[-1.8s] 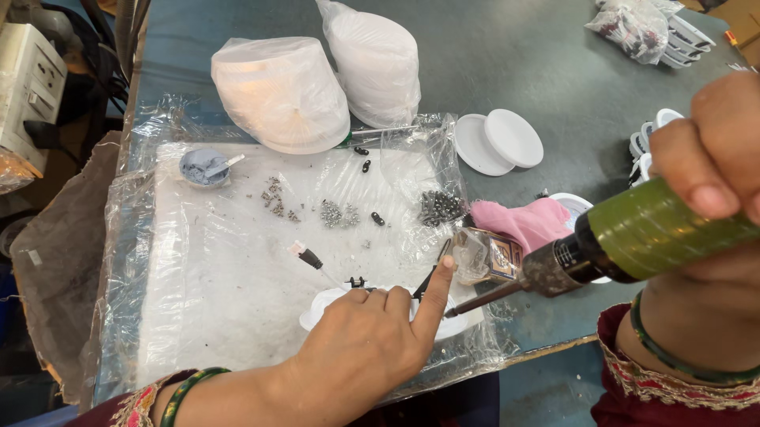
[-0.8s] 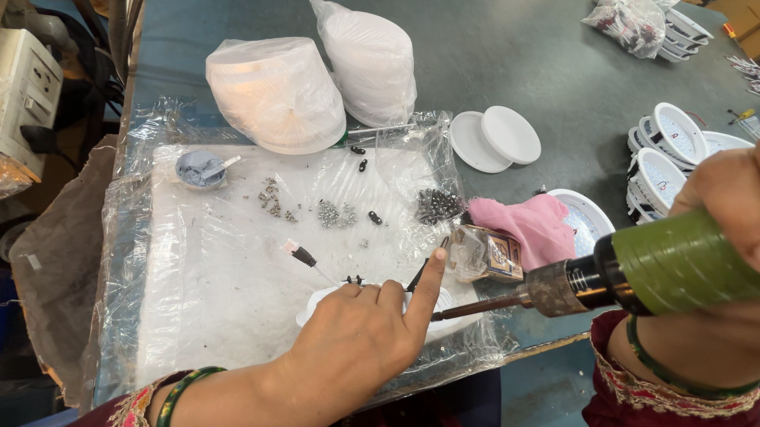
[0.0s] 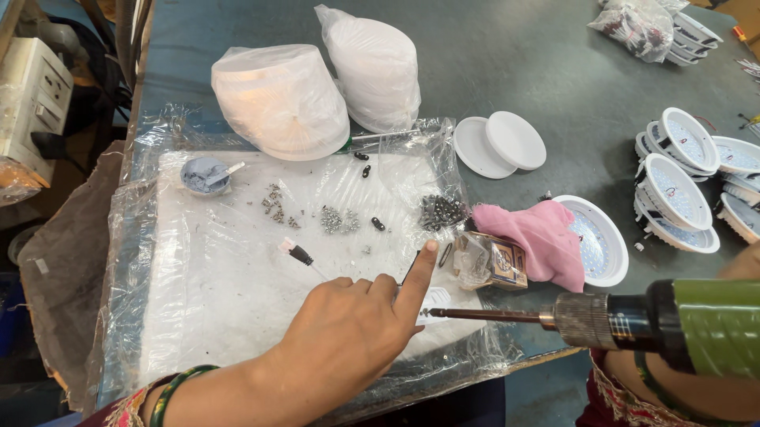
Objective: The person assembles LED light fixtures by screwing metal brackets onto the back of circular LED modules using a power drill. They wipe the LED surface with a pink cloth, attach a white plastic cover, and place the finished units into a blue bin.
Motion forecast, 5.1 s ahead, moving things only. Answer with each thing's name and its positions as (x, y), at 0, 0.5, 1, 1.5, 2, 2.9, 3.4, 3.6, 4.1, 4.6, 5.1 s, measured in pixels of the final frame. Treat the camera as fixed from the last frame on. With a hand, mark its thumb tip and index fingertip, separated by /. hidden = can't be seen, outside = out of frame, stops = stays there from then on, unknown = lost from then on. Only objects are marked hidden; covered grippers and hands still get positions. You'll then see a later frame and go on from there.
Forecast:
green electric screwdriver: (677, 326) (666, 329) (663, 327) (658, 322) (653, 313) (660, 307) (676, 308) (682, 275) (582, 92) outside outside
left hand: (413, 331)/(426, 247) (410, 331)/(422, 245) (411, 332)/(423, 246) (408, 328)/(424, 246) (384, 321)/(435, 253) (389, 327)/(424, 282) (392, 321)/(422, 280) (391, 323)/(420, 281) (398, 323)/(416, 285) (393, 328)/(413, 298) (408, 336)/(407, 307)
right hand: outside outside outside outside outside outside outside outside (666, 104)/(593, 50) (433, 331)/(410, 275) (431, 280)/(413, 286)

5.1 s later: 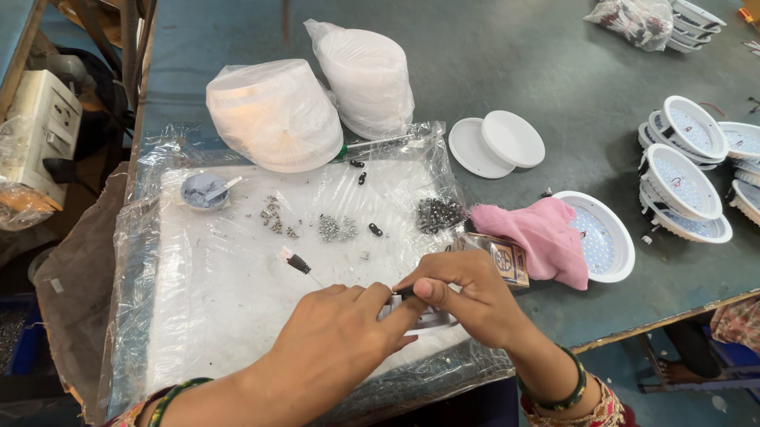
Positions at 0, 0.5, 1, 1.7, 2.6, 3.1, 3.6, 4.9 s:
green electric screwdriver: (285, 14) (285, 14) (285, 14) outside (592, 245) (579, 288) (610, 289) (559, 324)
round LED fixture with white cover: (389, 311) (389, 306) (386, 303) (390, 313) (376, 317) (380, 316) (376, 316) (369, 317)
left hand: (402, 341)/(399, 313) (406, 331)/(401, 278) (397, 337)/(398, 240) (400, 338)/(406, 248) (370, 325)/(405, 254) (369, 322)/(406, 251) (378, 328)/(414, 257) (380, 323)/(415, 255)
right hand: (418, 286)/(405, 292) (410, 269)/(420, 287) (403, 262)/(407, 274) outside (718, 118)/(652, 141) (749, 234)/(701, 199) (710, 277)/(736, 312) (733, 339)/(731, 338)

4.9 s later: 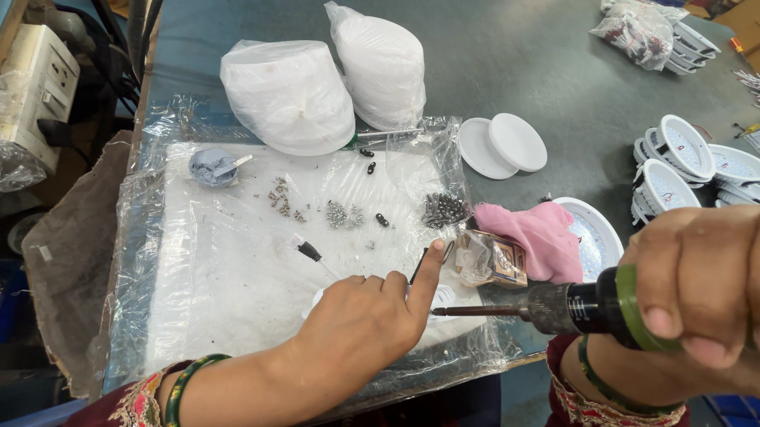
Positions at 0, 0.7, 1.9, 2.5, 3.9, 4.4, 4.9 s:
green electric screwdriver: (635, 307) (633, 305) (626, 316) (688, 256) hidden hidden hidden
round LED fixture with white cover: (382, 304) (383, 302) (384, 309) (393, 329) outside outside outside
left hand: (391, 311)/(434, 245) (394, 313)/(435, 244) (381, 319)/(423, 249) (390, 332)/(432, 278) outside outside outside
right hand: (759, 342)/(751, 343) (690, 331)/(729, 355) outside outside/(744, 224) unknown

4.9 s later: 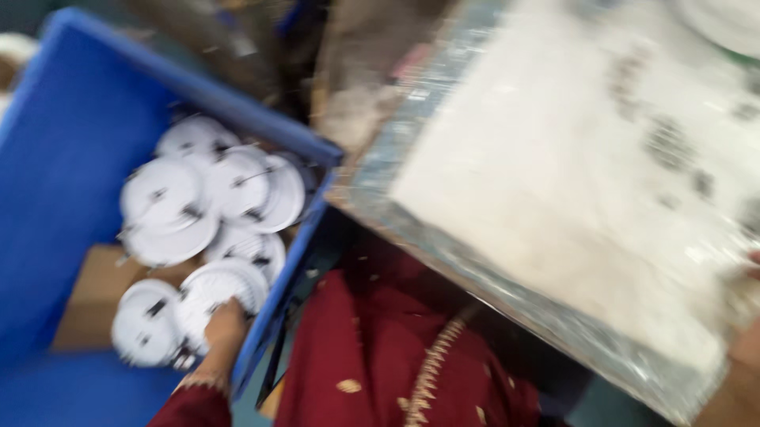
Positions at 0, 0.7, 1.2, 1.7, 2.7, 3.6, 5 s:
left hand: (254, 315)/(237, 302) (279, 92)/(276, 91) (340, 107)/(347, 105) (524, 162)/(519, 166) (664, 277)/(657, 265) (656, 281)/(647, 266) (651, 268)/(648, 257)
right hand: outside outside outside outside (546, 307)/(552, 298) (528, 294)/(537, 284) (623, 402)/(604, 384)

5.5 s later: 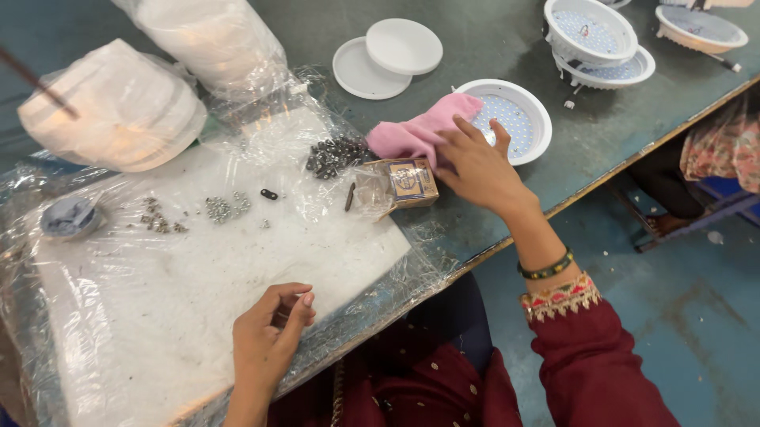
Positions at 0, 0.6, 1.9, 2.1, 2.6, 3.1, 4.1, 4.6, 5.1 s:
pink cloth: (425, 130) (617, 198) (371, 265) (387, 273) (368, 297) (392, 288) (364, 306) (382, 288) (340, 245)
left hand: (307, 299)/(307, 292) (295, 297)/(298, 285) (289, 333)/(355, 273) (270, 330)/(335, 267) outside/(367, 301) (279, 361)/(339, 275) (388, 388)/(436, 372) (224, 314)/(278, 250) (286, 369)/(311, 272)
right hand: (444, 168)/(443, 144) (653, 213)/(631, 184) (400, 267)/(383, 259) (409, 271)/(390, 252) (400, 295)/(387, 276) (409, 267)/(386, 259) (395, 298)/(380, 286) (410, 296)/(397, 264) (382, 283)/(369, 246)

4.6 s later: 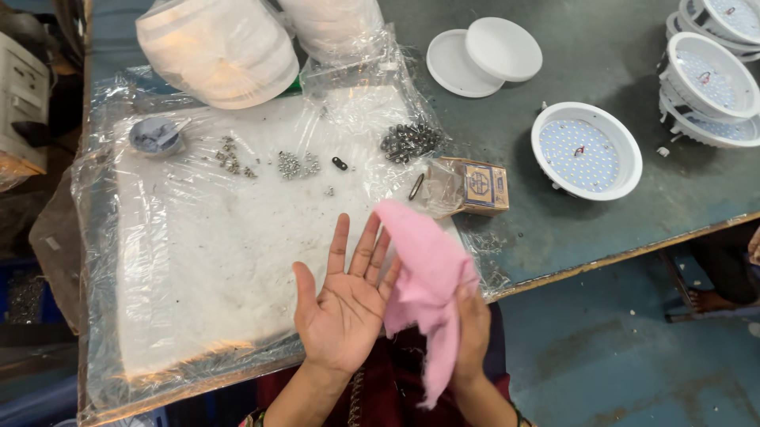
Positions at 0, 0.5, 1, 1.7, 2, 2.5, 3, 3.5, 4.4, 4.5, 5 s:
pink cloth: (425, 279) (406, 225) (359, 313) (419, 319) (436, 276) (368, 270) (416, 284) (330, 330) (341, 292) (338, 292) (378, 296)
round white fixture with exposed LEDs: (585, 151) (585, 151) (585, 151) (585, 151) (585, 151) (585, 151) (585, 151) (585, 151) (617, 133) (619, 147) (431, 238)
left hand: (291, 260)/(348, 214) (351, 325)/(384, 241) (421, 340)/(452, 295) (309, 306)/(374, 228) (339, 374)/(404, 292) (408, 372)/(435, 306) (420, 367)/(436, 315) (297, 299)/(289, 267) (348, 276)/(345, 248) (349, 282)/(344, 255) (390, 282)/(382, 262)
right hand: (462, 292)/(449, 258) (440, 271)/(431, 232) (445, 336)/(420, 306) (459, 325)/(441, 286) (462, 342)/(440, 302) (386, 327)/(364, 300) (412, 330)/(389, 307) (423, 336)/(406, 302) (603, 166)/(617, 154) (640, 181)/(640, 161) (512, 252)/(485, 230)

